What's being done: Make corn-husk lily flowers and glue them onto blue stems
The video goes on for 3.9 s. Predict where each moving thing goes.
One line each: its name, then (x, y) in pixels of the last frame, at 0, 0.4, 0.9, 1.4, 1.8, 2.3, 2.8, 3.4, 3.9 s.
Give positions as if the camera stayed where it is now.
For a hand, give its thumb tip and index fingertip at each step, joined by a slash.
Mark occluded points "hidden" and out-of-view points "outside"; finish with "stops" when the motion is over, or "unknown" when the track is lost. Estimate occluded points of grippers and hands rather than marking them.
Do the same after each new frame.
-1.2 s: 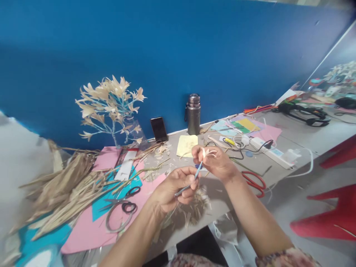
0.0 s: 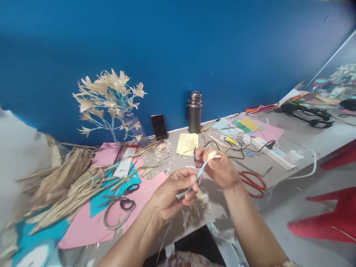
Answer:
corn-husk lily with blue ribbon-wrapped stem: (204, 166) (200, 167) (203, 171) (194, 166) (198, 169) (197, 177) (192, 214) outside outside
left hand: (200, 179)/(198, 179) (198, 181)/(194, 182) (202, 185)/(198, 185) (190, 180)/(190, 183) (194, 182)/(193, 185) (194, 190)/(192, 193) (188, 246)/(194, 228) outside outside
right hand: (209, 163)/(205, 162) (207, 167)/(196, 159) (205, 167)/(203, 166) (201, 175)/(194, 160) (201, 168)/(199, 166) (202, 179)/(196, 170) (158, 218)/(154, 213) (83, 259)/(84, 254) (73, 259)/(77, 259)

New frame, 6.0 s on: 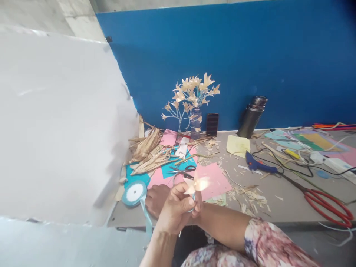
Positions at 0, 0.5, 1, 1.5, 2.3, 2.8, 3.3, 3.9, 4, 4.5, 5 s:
corn-husk lily with blue ribbon-wrapped stem: (194, 193) (181, 188) (120, 196) (111, 209) (129, 199) (146, 187) (218, 155) (252, 155) (253, 154) (238, 145) (231, 145)
thin metal stem wire: hidden hidden hidden hidden hidden hidden (269, 167) (279, 169) (263, 177) (238, 185) (238, 185)
left hand: (194, 199)/(194, 200) (185, 199)/(185, 201) (135, 208)/(136, 210) (120, 216)/(119, 221) (138, 207)/(135, 211) (157, 197)/(152, 199) (222, 167)/(216, 168) (256, 164)/(249, 165) (256, 163)/(248, 165) (243, 152)/(236, 154) (241, 153)/(234, 155)

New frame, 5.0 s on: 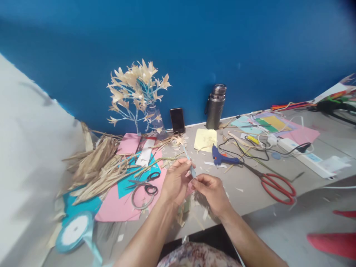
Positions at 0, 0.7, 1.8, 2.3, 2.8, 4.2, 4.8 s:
corn-husk lily with blue ribbon-wrapped stem: (185, 151) (185, 156) (182, 156) (181, 158) (183, 157) (186, 158) (192, 159)
thin metal stem wire: (194, 197) (196, 207) hidden hidden hidden (225, 227) (218, 222)
left hand: (192, 161)/(188, 163) (193, 168)/(189, 169) (190, 168)/(186, 169) (190, 169)/(185, 170) (192, 169)/(187, 170) (196, 170)/(189, 171) (202, 173)/(196, 172)
right hand: (191, 182)/(192, 188) (193, 188)/(195, 194) (193, 189)/(194, 200) (192, 189)/(195, 195) (194, 189)/(198, 194) (203, 188)/(204, 197) (208, 174)/(211, 182)

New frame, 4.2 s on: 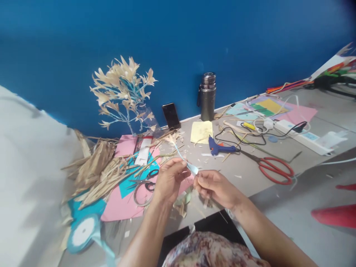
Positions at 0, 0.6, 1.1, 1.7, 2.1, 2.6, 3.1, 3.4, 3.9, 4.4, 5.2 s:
corn-husk lily with blue ribbon-wrapped stem: (178, 151) (186, 152) (185, 134) (189, 133) (190, 126) (196, 125) (196, 126) (196, 127) (186, 123) (181, 128) (172, 134)
blue hot glue gun: (218, 148) (218, 148) (217, 145) (224, 137) (239, 130) (227, 140) (226, 145) (229, 142) (212, 144) (217, 145) (217, 145)
thin metal stem wire: (220, 212) (214, 208) (193, 163) (198, 158) (200, 156) (200, 159) (199, 156) (199, 157) (196, 153) (198, 151) (190, 154)
left hand: (188, 161)/(183, 163) (196, 164)/(190, 164) (188, 140)/(184, 138) (191, 134)/(191, 135) (194, 133)/(190, 130) (198, 135)/(194, 132) (200, 136)/(194, 133) (200, 136)/(195, 133) (191, 132)/(187, 131) (191, 135)/(186, 137) (184, 141)/(178, 144)
right hand: (197, 178)/(199, 187) (202, 164)/(206, 171) (221, 150)/(220, 145) (228, 142)/(223, 137) (244, 136)/(231, 138) (230, 150)/(220, 148) (232, 156)/(221, 151) (235, 152)/(223, 150) (217, 149)/(214, 145) (199, 153)/(199, 153) (193, 158)/(192, 159)

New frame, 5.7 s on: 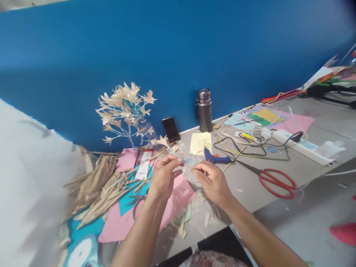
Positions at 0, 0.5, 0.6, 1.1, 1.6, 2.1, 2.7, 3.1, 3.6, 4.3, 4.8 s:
corn-husk lily with blue ribbon-wrapped stem: (171, 151) (174, 150) (174, 150) (173, 152) (171, 152) (180, 152) (188, 158) (197, 159) (199, 167) (206, 171) (190, 162)
left hand: (184, 159)/(178, 162) (184, 161)/(178, 164) (183, 161)/(177, 164) (184, 164)/(179, 167) (185, 167)/(179, 170) (190, 174)/(183, 171) (190, 175)/(184, 173) (193, 176)/(186, 173) (192, 181)/(188, 177) (209, 196)/(204, 196) (196, 187)/(186, 189)
right hand: (195, 170)/(193, 176) (188, 174)/(189, 185) (187, 175)/(187, 185) (186, 176)/(190, 186) (183, 179)/(187, 184) (188, 183)/(190, 193) (186, 182)/(190, 187) (182, 188)/(186, 193) (201, 162)/(203, 166) (206, 168)/(202, 170) (212, 165)/(211, 163)

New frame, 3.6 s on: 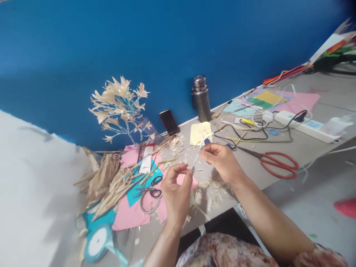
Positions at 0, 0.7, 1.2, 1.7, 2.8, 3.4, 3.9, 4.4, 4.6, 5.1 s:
corn-husk lily with blue ribbon-wrapped stem: (197, 156) (204, 159) (187, 152) (181, 154) (197, 154) (189, 153) (194, 134) (196, 128) (197, 124) (201, 123)
blue hot glue gun: (209, 144) (209, 144) (209, 144) (209, 144) (209, 144) (209, 144) (211, 145) (241, 122) (235, 135) (221, 144)
left hand: (191, 170)/(187, 167) (207, 182)/(203, 183) (195, 175)/(186, 177) (188, 178)/(181, 180) (202, 182)/(196, 179) (193, 173)/(187, 175) (192, 137)/(192, 139) unknown
right hand: (199, 151)/(202, 155) (202, 155)/(199, 158) (210, 152)/(209, 151) (210, 148)/(214, 161) (193, 160)/(198, 166) (205, 150)/(203, 150) (217, 151)/(216, 147) (241, 130)/(233, 131) (242, 145)/(231, 145) (231, 154)/(218, 156)

